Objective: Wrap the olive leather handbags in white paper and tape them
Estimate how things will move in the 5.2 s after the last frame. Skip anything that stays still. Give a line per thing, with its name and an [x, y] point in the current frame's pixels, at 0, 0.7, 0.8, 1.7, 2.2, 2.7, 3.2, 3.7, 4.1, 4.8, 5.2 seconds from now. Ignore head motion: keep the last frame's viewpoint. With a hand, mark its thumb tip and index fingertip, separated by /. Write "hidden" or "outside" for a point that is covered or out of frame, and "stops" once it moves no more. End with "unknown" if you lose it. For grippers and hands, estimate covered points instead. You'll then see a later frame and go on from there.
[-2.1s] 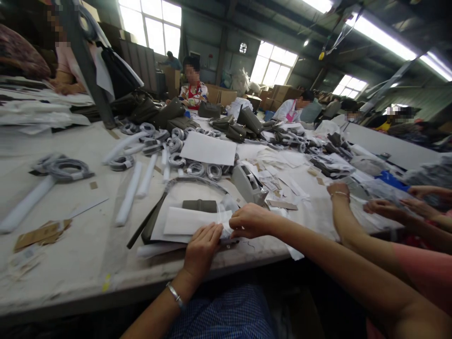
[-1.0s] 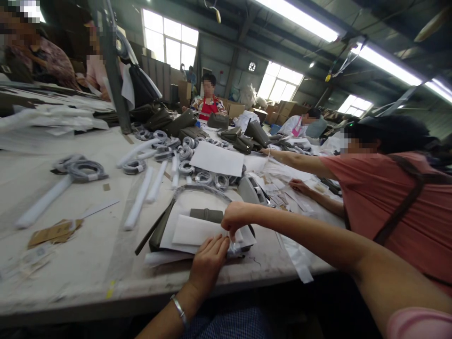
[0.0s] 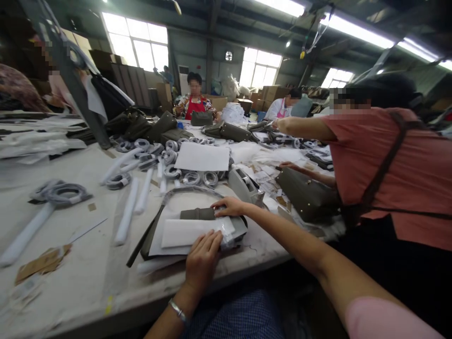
olive handbag with white paper wrap: [191, 232] [191, 233] [190, 233] [197, 223] [196, 223] [197, 222] [199, 222] [198, 221] [197, 220] [190, 213] [200, 215]
white paper strip: hidden hidden hidden hidden hidden hidden [289, 235] [279, 222] [243, 285] [222, 278] [212, 275]
left hand: [214, 248]/[223, 236] [223, 248]/[224, 235] [222, 249]/[224, 235] [183, 254]/[188, 235] [185, 260]/[184, 237] [182, 255]/[187, 235] [185, 257]/[190, 236] [185, 258]/[188, 236] [185, 255]/[186, 235] [173, 248]/[170, 232] [186, 250]/[191, 236]
right hand: [215, 216]/[211, 208] [216, 214]/[211, 207] [218, 216]/[213, 209] [224, 241]/[227, 233] [198, 248]/[199, 234] [248, 246]/[241, 241] [293, 240]/[290, 239] [281, 237]/[279, 238] [254, 250]/[250, 244] unknown

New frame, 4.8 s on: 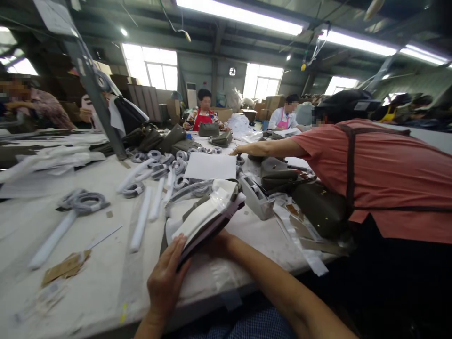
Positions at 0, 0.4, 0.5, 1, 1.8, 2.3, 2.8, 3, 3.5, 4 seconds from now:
olive handbag with white paper wrap: [202, 220] [212, 222] [220, 232] [223, 245] [228, 236] [227, 238] [227, 245] [226, 245] [231, 237] [229, 240]
white paper strip: [236, 289] [226, 285] [226, 293] [201, 230] [209, 252] [210, 244] [220, 262] [211, 254] [213, 264] [212, 260]
left hand: [186, 255]/[184, 239] [199, 257]/[204, 243] [209, 263]/[219, 249] [216, 275]/[228, 260] [216, 276]/[221, 262] [213, 275]/[220, 259] [212, 276]/[220, 260] [208, 275]/[217, 259] stops

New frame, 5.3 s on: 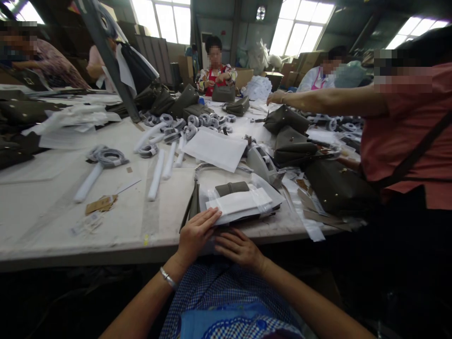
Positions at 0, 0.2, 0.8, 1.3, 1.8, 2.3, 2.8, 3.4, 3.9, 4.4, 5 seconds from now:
olive handbag with white paper wrap: [233, 202] [234, 201] [235, 202] [235, 201] [234, 199] [236, 201] [233, 203] [234, 201] [234, 202] [234, 203] [232, 211]
white paper strip: [213, 202] [220, 256] [225, 254] [221, 214] [217, 213] [221, 213] [218, 212] [219, 212] [219, 210] [218, 210] [214, 210]
piece of clear tape: hidden hidden hidden hidden hidden hidden hidden [276, 164] [287, 184] [291, 184] [216, 205]
right hand: [227, 252]/[216, 249] [220, 248]/[212, 247] [233, 262]/[220, 261] [229, 214]/[218, 216] [217, 211]/[218, 208] [214, 206]/[217, 203] [272, 162]/[271, 162] [278, 154]/[279, 162] [288, 183]/[286, 187] [297, 191]/[291, 192] [221, 211]/[225, 209]

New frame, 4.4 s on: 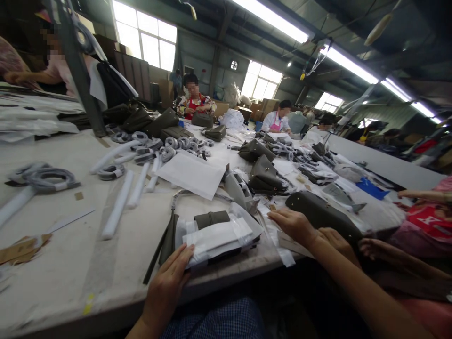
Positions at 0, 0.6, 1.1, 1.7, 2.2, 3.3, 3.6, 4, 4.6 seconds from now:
olive handbag with white paper wrap: [213, 235] [211, 245] [209, 240] [209, 238] [208, 237] [212, 239] [212, 239] [212, 236] [195, 218]
white paper strip: [196, 246] [191, 246] [197, 253] [197, 249] [193, 248] [196, 248] [195, 247] [196, 248] [168, 233]
piece of clear tape: [266, 212] [193, 239] [192, 242] [194, 240] hidden hidden hidden hidden hidden
left hand: [184, 266]/[194, 249] [181, 265]/[194, 246] [180, 266]/[192, 247] [186, 264]/[196, 251] [184, 266]/[196, 251] [187, 267]/[197, 252] [186, 267]/[198, 253] [168, 249]/[168, 234] [150, 227]/[139, 211]
right hand: [272, 220]/[266, 219] [199, 247]/[203, 244] [196, 241]/[195, 240] [191, 237]/[192, 226] [190, 216]/[188, 212] [183, 221]/[186, 220] [179, 217]/[184, 218] [242, 214]/[242, 207] [234, 199]/[239, 183]

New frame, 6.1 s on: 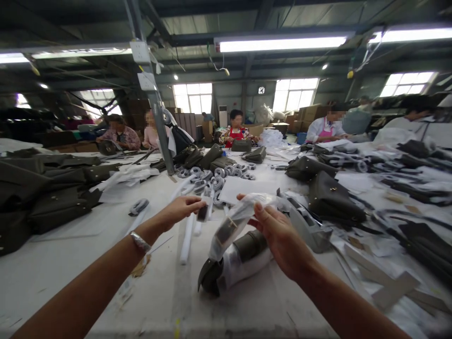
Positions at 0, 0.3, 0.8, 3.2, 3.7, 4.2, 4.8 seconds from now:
olive handbag with white paper wrap: [240, 256] [254, 267] [260, 272] hidden hidden hidden [270, 273]
coiled strap in plastic wrap: [203, 210] [252, 227] [267, 235] hidden hidden hidden [269, 232]
brown cardboard strip: hidden hidden hidden [365, 264] [368, 265] [368, 256] [338, 257]
left hand: [206, 203]/[206, 208] [252, 214]/[249, 218] [257, 208]/[254, 218] unknown
right hand: [254, 204]/[240, 202] [255, 201]/[253, 217] [254, 202]/[252, 209] [369, 265]/[374, 266] [376, 253]/[368, 249] [366, 248]/[363, 248] [336, 262]/[334, 265]

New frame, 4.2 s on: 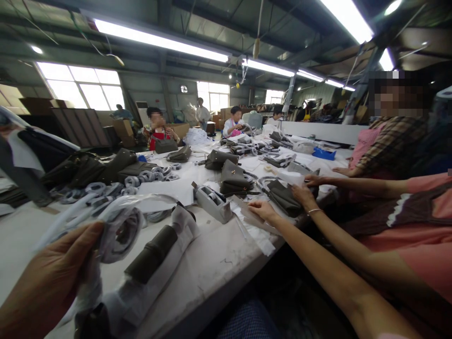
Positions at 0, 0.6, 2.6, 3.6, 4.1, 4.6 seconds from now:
olive handbag with white paper wrap: hidden [146, 268] [119, 285] [118, 305] [111, 313] [113, 309]
coiled strap in plastic wrap: hidden [121, 233] [96, 238] [129, 236] [130, 228] [138, 224]
brown cardboard strip: [249, 211] [230, 221] hidden [156, 251] [151, 251] [138, 235]
right hand: [246, 207]/[247, 207] [228, 225]/[229, 227] unknown

